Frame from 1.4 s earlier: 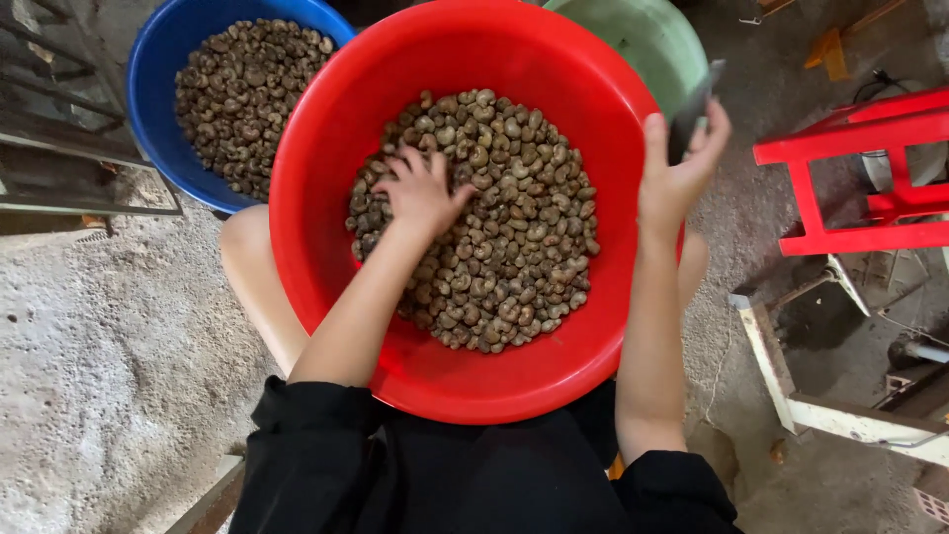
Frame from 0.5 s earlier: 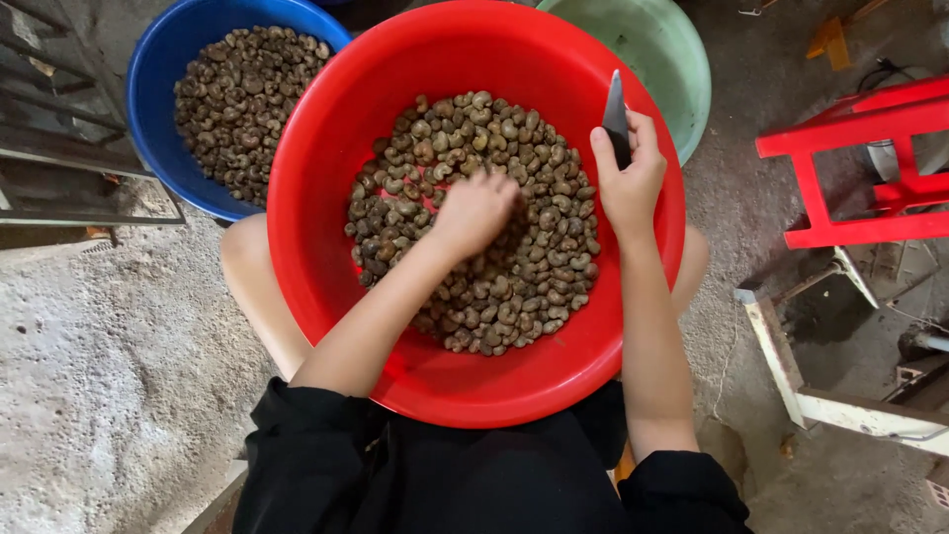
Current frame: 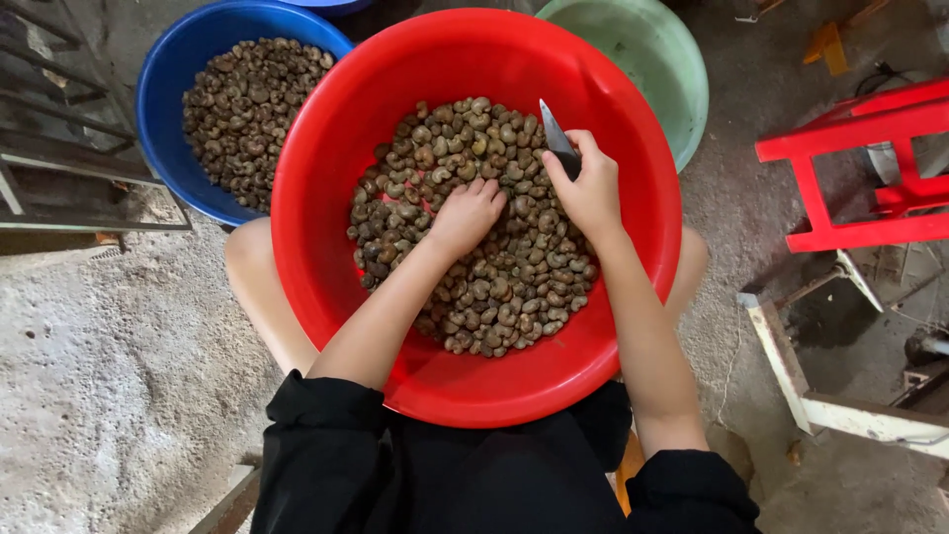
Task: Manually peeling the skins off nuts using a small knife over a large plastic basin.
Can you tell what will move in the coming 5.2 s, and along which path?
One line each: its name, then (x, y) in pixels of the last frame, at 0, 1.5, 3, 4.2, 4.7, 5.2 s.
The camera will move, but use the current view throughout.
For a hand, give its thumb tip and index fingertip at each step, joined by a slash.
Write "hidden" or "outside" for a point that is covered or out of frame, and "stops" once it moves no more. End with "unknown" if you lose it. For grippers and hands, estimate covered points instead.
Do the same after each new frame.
small dark knife: (559, 141) (548, 147) (520, 163) (533, 154) (548, 152) (534, 162)
brown cashew nut: hidden (488, 144) (501, 164) (507, 173) (517, 177) (496, 153)
left hand: (493, 205)/(496, 193) (484, 161)/(483, 138) (499, 170)/(488, 166) (503, 181)/(494, 171) (506, 182)/(521, 206) (491, 165)/(492, 192)
right hand: (548, 151)/(561, 140) (538, 165)/(546, 153) (527, 171)/(537, 163) (510, 177)/(512, 165) (527, 173)/(521, 154) (526, 167)/(534, 157)

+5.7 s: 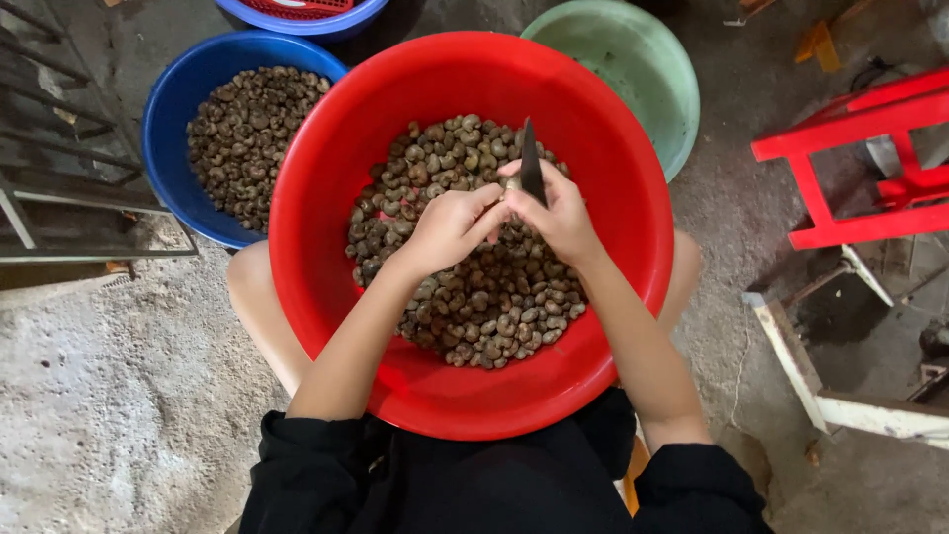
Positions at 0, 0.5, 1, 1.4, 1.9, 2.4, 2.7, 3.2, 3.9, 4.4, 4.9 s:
small dark knife: (531, 165) (673, 126) (570, 142) (514, 166) (526, 171) (532, 170) (540, 159) (532, 163) (534, 170) (551, 173) (527, 186)
brown cashew nut: hidden hidden (464, 177) (486, 159) (491, 170) (503, 170) (520, 183) (500, 166) (498, 177) (525, 187) (506, 182)
left hand: (504, 201)/(497, 220) (464, 199)/(461, 184) (467, 183)/(471, 171) (486, 172)/(475, 154) (491, 175)/(482, 157) (499, 183)/(493, 165) (510, 201)/(514, 187) (497, 185)/(496, 164) (489, 193)/(492, 174) (513, 201)/(520, 178) (490, 184)/(489, 169)
right hand: (519, 187)/(510, 171) (638, 127)/(687, 105) (566, 149)/(565, 151) (526, 180)/(528, 176) (529, 183)/(534, 168) (534, 181)/(539, 171) (527, 185)/(523, 180) (538, 179)/(536, 176) (538, 180)/(543, 169) (531, 199)/(536, 190) (536, 189)/(543, 180)

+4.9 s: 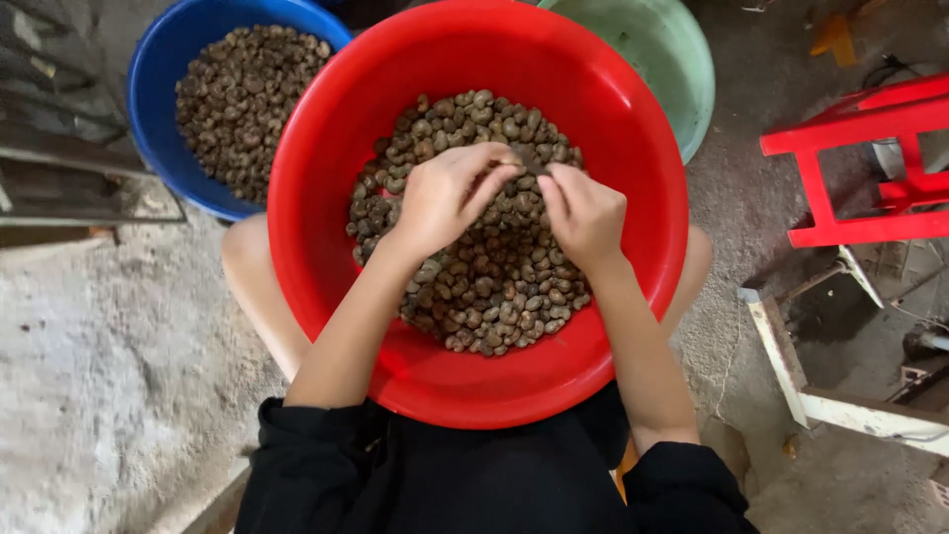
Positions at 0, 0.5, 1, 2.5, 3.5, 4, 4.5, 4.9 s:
small dark knife: (538, 169) (629, 116) (693, 60) (557, 118) (531, 157) (536, 155) (546, 148) (555, 136)
brown cashew nut: hidden hidden hidden (519, 145) (513, 156) (515, 163) (519, 174) (507, 152)
left hand: (504, 166)/(503, 150) (523, 184)/(519, 159) (513, 225)/(512, 195) (520, 161)/(517, 145) (500, 150)/(510, 180) (501, 158)/(505, 195) (524, 191)/(506, 173) (511, 169)/(503, 145)
right hand: (548, 174)/(556, 164) (594, 138)/(600, 129) (678, 69)/(689, 79) (538, 147)/(535, 140) (539, 162)/(540, 152) (540, 162)/(545, 156) (524, 170)/(532, 154) (549, 147)/(544, 147)

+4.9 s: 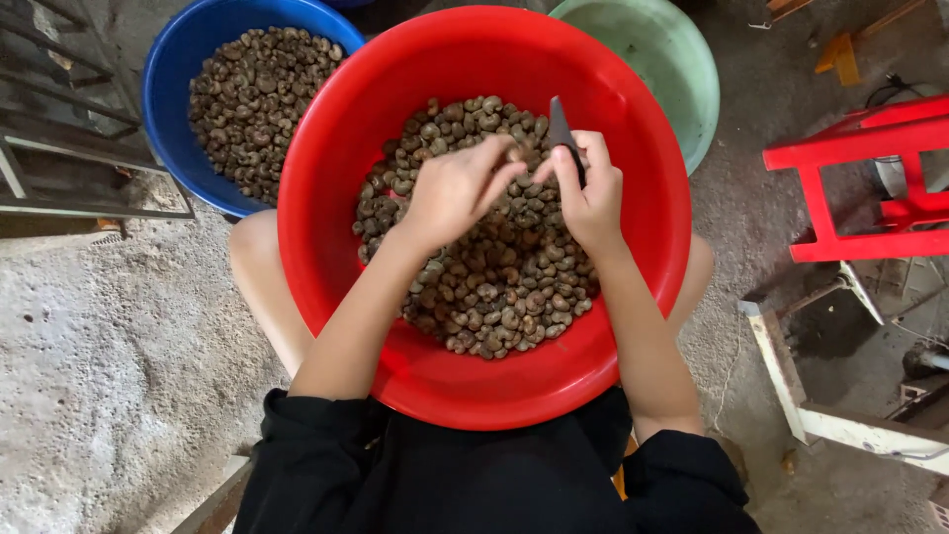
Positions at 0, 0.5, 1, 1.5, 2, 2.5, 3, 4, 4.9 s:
small dark knife: (564, 139) (544, 139) (552, 135) (524, 155) (544, 155) (569, 132) (726, 95) (548, 170) (576, 153)
brown cashew nut: (516, 153) (497, 141) (521, 172) (506, 154) (499, 151) (530, 175) hidden hidden hidden
brown cashew nut: hidden hidden hidden hidden hidden hidden hidden (516, 149) (551, 188)
left hand: (519, 169)/(512, 146) (500, 153)/(492, 129) (522, 186)/(520, 165) (506, 157)/(498, 157) (502, 153)/(492, 156) (525, 183)/(509, 165) (425, 200)/(417, 200) (506, 163)/(511, 139) (537, 192)/(548, 184)
right hand: (557, 150)/(552, 150) (546, 156)/(553, 143) (538, 164)/(534, 157) (538, 167)/(540, 160) (541, 156)/(550, 148) (540, 161)/(548, 154) (694, 102)/(717, 101) (561, 173)/(570, 163) (570, 177)/(566, 170)

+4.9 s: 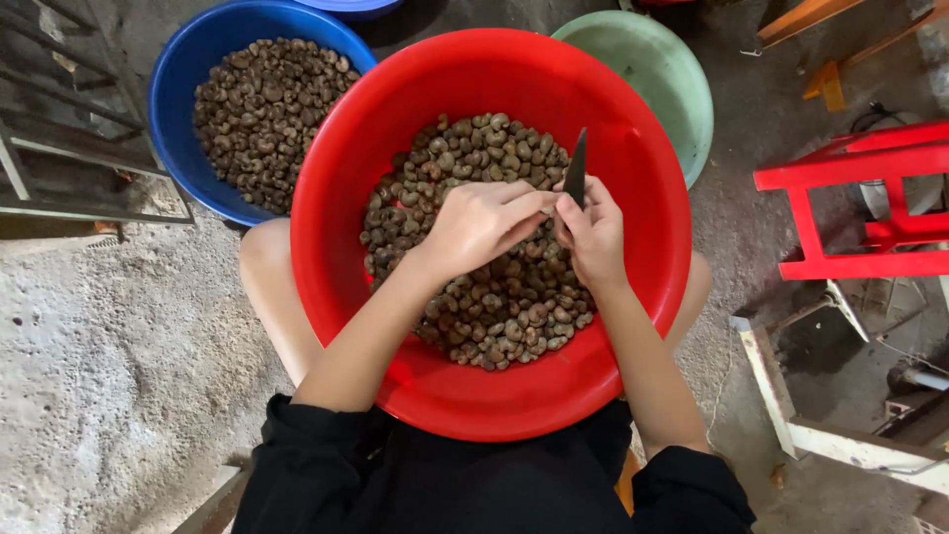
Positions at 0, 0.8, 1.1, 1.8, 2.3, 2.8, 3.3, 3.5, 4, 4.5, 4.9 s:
small dark knife: (575, 171) (569, 181) (563, 194) (566, 179) (573, 175) (558, 204) (579, 183) (574, 181) (709, 124) (716, 119) (708, 112)
brown cashew nut: (552, 205) (540, 183) (523, 173) (539, 210) (544, 185) (531, 194) (541, 199) (545, 196) hidden hidden hidden
left hand: (539, 209)/(550, 201) (536, 194)/(541, 211) (519, 184)/(525, 200) (541, 218)/(529, 203) (539, 199)/(548, 178) (531, 205)/(527, 188) (537, 211)/(538, 192) (540, 212)/(542, 183) (561, 319)/(573, 289) (474, 181)/(461, 150) (491, 242)/(481, 231)
right hand: (569, 194)/(565, 187) (561, 197)/(566, 187) (560, 197)/(566, 190) (544, 200)/(546, 192) (549, 195)/(554, 196) (558, 200)/(567, 200) (569, 191)/(570, 193) (540, 201)/(554, 185) (691, 123)/(707, 129) (703, 128)/(719, 131) (696, 121)/(712, 124)

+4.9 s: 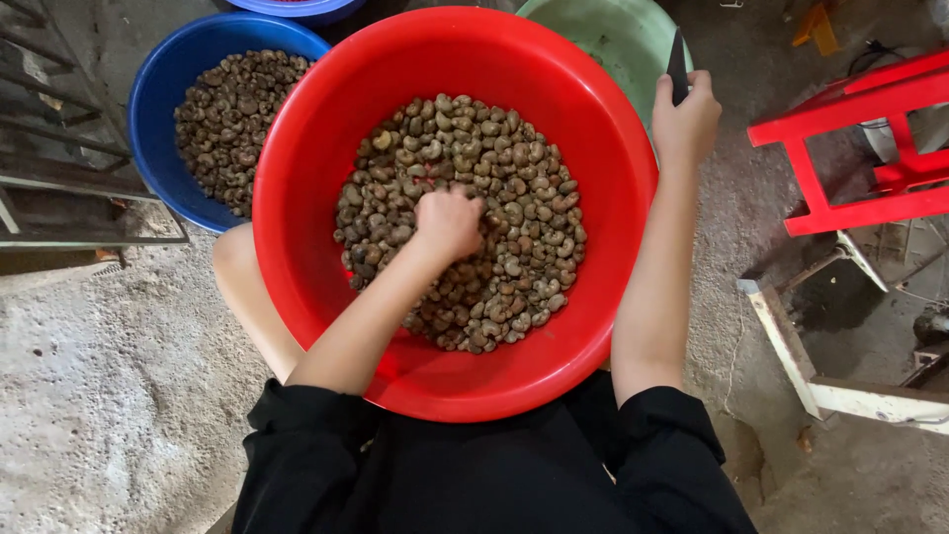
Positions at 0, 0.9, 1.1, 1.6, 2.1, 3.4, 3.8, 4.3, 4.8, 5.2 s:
small dark knife: (678, 68) (587, 74) (506, 128) (521, 127) (509, 128) (511, 147) (507, 143) (502, 150) (524, 128) (515, 137)
brown cashew nut: hidden hidden hidden hidden hidden (462, 141) (460, 135) (470, 150) (487, 160) (451, 137)
left hand: (470, 226)/(459, 216) (500, 182)/(509, 168) (465, 173)/(460, 140) (464, 210)/(461, 198) (473, 197)/(486, 191) (464, 157)/(459, 146) (457, 150)/(466, 149) (470, 163)/(468, 150) (481, 174)/(479, 148) (449, 152)/(447, 125)
right hand: (666, 78)/(683, 80) (584, 93)/(589, 92) (514, 141)/(522, 134) (523, 137)/(533, 145) (515, 137)/(524, 147) (510, 151)/(518, 149) (507, 149)/(518, 142) (505, 151)/(516, 147) (505, 157)/(503, 149) (511, 148)/(523, 149)

